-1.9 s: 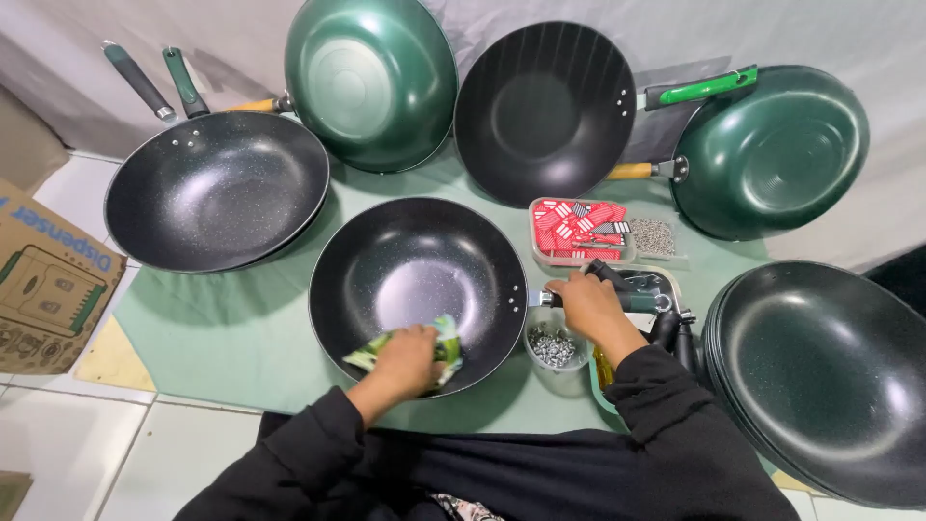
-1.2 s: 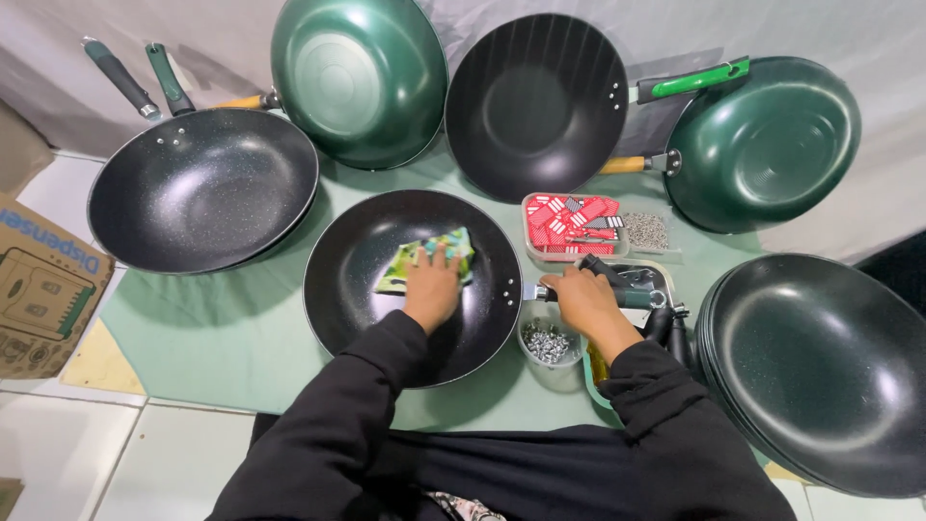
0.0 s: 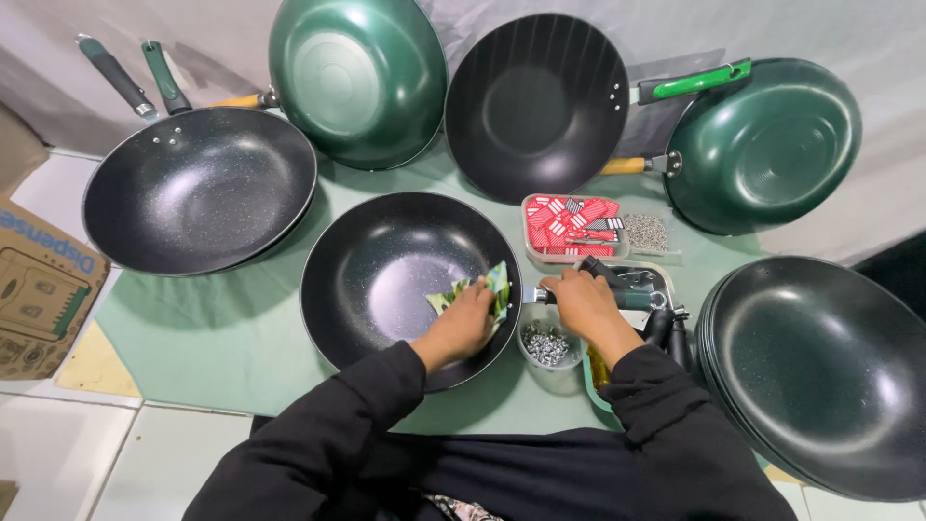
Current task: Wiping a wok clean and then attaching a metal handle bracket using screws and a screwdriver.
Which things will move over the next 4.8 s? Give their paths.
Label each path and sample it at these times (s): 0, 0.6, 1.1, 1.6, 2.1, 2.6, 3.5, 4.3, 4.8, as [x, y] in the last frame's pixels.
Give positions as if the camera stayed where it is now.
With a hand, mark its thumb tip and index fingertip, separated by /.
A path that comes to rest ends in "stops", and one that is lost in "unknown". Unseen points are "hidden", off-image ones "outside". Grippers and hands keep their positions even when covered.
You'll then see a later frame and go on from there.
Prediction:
green and white patterned cloth: [477, 294] [392, 253] [410, 341] [484, 280] [405, 249] [409, 320] [404, 242] [454, 333] [442, 227]
left hand: [490, 316]/[492, 302] [404, 269]/[407, 250] [417, 361]/[411, 349] [495, 318]/[494, 280] [414, 276]/[420, 246] [428, 356]/[423, 323] [414, 261]/[419, 235] [449, 366]/[463, 337] [446, 246]/[453, 221]

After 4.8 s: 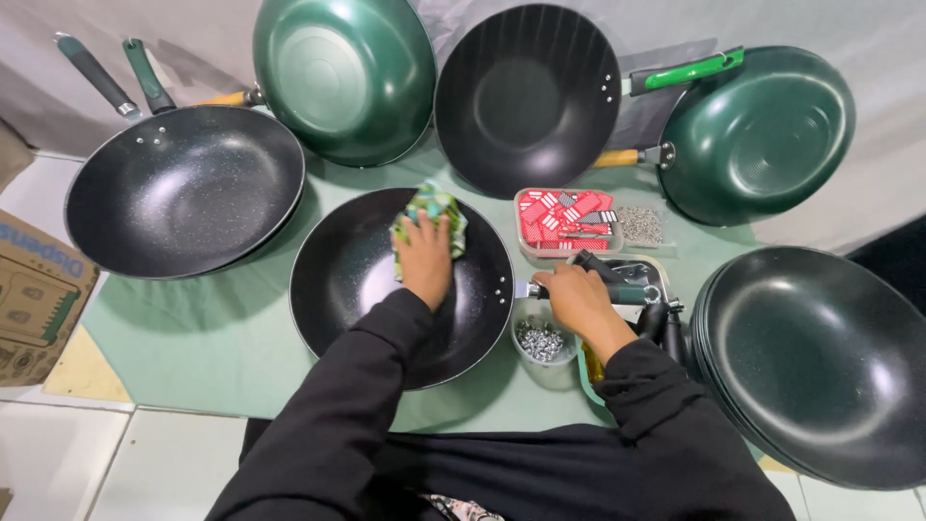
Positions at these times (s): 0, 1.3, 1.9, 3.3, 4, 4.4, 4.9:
green and white patterned cloth: [431, 221] [504, 304] [522, 263] [520, 280] [525, 283] [607, 288] [556, 288]
left hand: [436, 241]/[442, 215] [509, 338]/[506, 302] [523, 292]/[528, 278] [516, 308]/[525, 291] [536, 289]/[541, 288] [614, 309]/[630, 293] [555, 299]/[590, 279]
right hand: [561, 289]/[536, 280] [594, 294]/[573, 281] [595, 300]/[574, 286] [602, 310]/[582, 282] [623, 313]/[618, 287] [627, 314]/[645, 269] [632, 322]/[641, 288]

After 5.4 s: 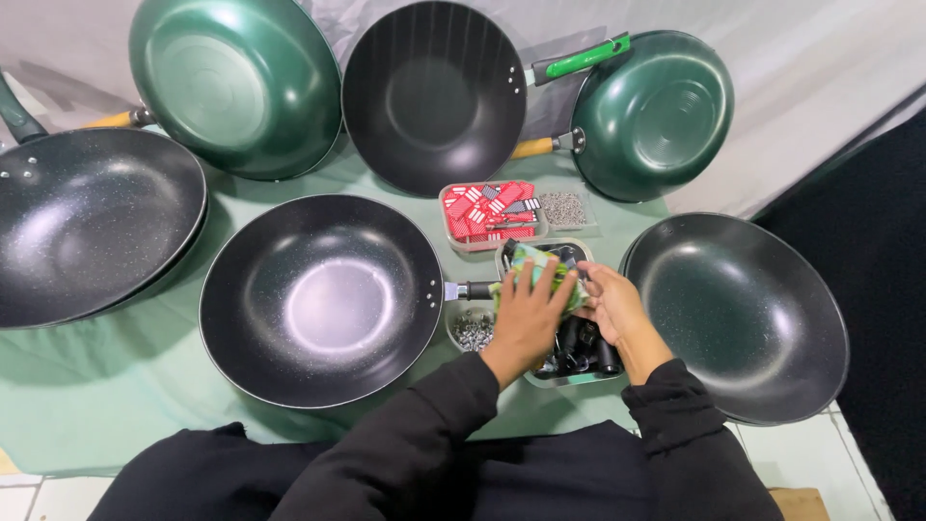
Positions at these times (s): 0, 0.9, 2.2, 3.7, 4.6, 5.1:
green and white patterned cloth: [541, 275] [554, 275] [527, 274] [527, 276] [461, 286] [423, 354]
left hand: [554, 302]/[574, 273] [581, 290]/[584, 273] [536, 297]/[552, 266] [534, 296]/[561, 272] [454, 303]/[473, 281] [416, 387]/[434, 357]
right hand: [591, 266]/[584, 262] [625, 254]/[597, 258] [616, 254]/[598, 257] [623, 255]/[597, 258] [561, 274]/[592, 256] [562, 282]/[570, 265]

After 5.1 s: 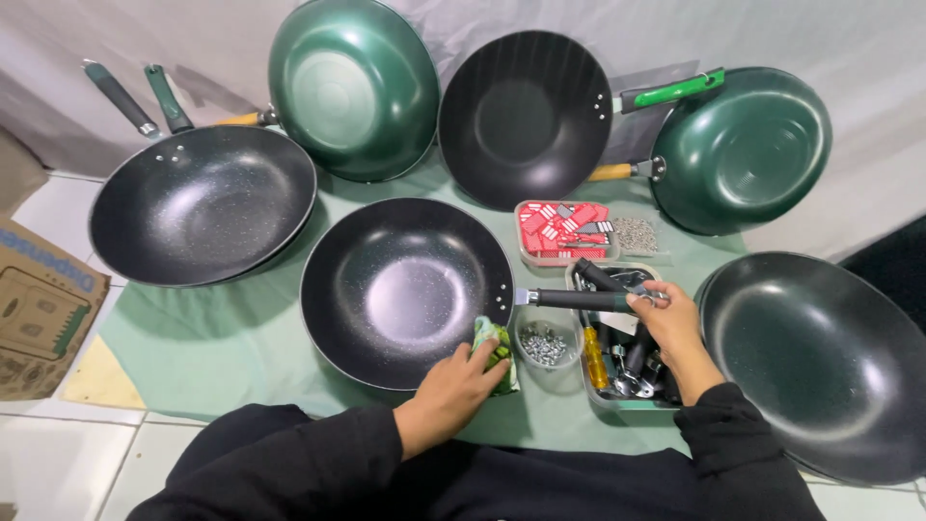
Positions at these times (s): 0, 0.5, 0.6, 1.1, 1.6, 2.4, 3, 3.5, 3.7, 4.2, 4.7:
green wok with black interior and black-green handle: [408, 294] [398, 294] [399, 291] [398, 264] [412, 248] [426, 280] [423, 291] [416, 294] stops
green and white patterned cloth: [495, 352] [449, 381] [444, 376] [441, 321] [423, 217] [372, 227] [442, 251] [403, 217] [370, 223] [386, 258] [445, 243]
left hand: [485, 382]/[505, 356] [428, 393]/[444, 365] [428, 384]/[443, 362] [414, 315]/[441, 304] [389, 220]/[438, 202] [369, 259]/[371, 199] [446, 293]/[452, 244] [413, 241]/[408, 207] [381, 241]/[368, 213] [406, 289]/[395, 249] [452, 275]/[454, 235]
right hand: [635, 302]/[643, 287] [614, 305]/[626, 292] [597, 318]/[609, 289] [583, 315]/[577, 289] [573, 295]/[583, 278] [574, 339]/[574, 334] [563, 336]/[563, 324] stops

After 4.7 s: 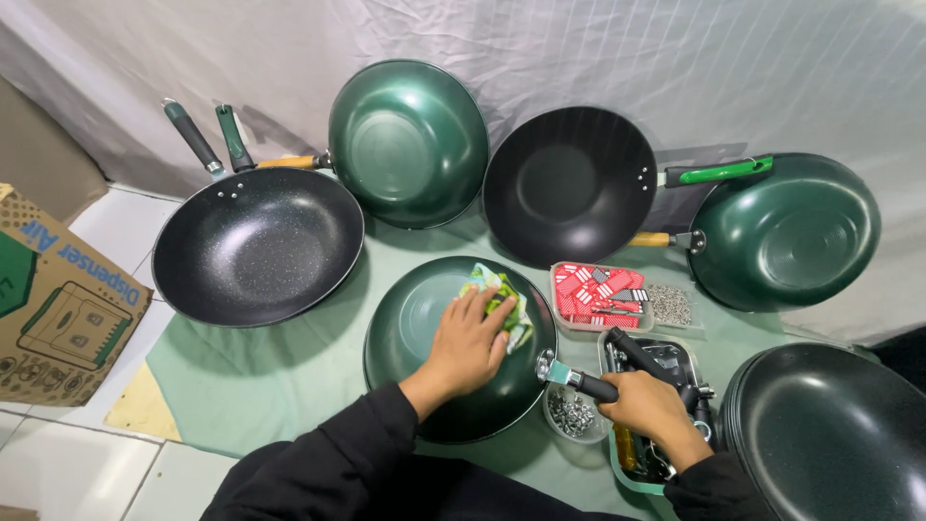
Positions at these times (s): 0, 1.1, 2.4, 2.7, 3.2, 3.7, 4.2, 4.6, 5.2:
green and white patterned cloth: [499, 304] [464, 336] [408, 305] [441, 339] [519, 310] [480, 266] [410, 286] [400, 323] [503, 335]
left hand: [504, 336]/[509, 298] [479, 373]/[480, 327] [425, 327]/[413, 295] [460, 377]/[454, 329] [530, 345]/[536, 309] [492, 277]/[487, 264] [414, 293]/[401, 281] [423, 349]/[404, 314] [512, 378]/[520, 331]
right hand: [610, 410]/[605, 398] [610, 412]/[608, 387] [615, 411]/[611, 383] [614, 409]/[612, 381] [616, 406]/[611, 379] [616, 406]/[611, 378] [622, 402]/[612, 383] [626, 399]/[614, 380] [631, 391]/[618, 368]

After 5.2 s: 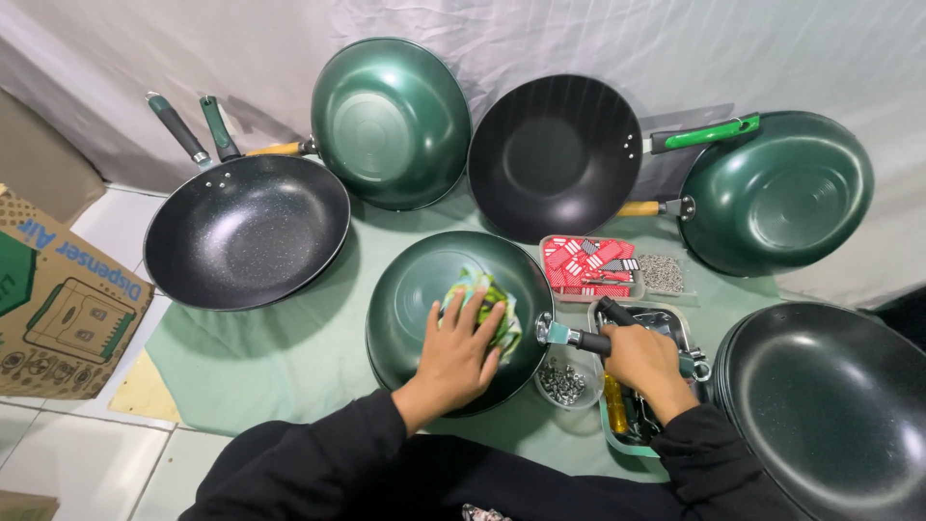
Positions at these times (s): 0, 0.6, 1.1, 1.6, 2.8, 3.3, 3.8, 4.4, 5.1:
green and white patterned cloth: [485, 308] [518, 244] [452, 235] [391, 282] [520, 266] [517, 242] [460, 222] [378, 278] [403, 368]
left hand: [496, 350]/[501, 304] [522, 253]/[516, 244] [457, 240]/[446, 232] [407, 294]/[385, 273] [540, 299]/[542, 279] [530, 253]/[526, 240] [463, 224]/[452, 222] [387, 276]/[372, 276] [440, 392]/[390, 363]

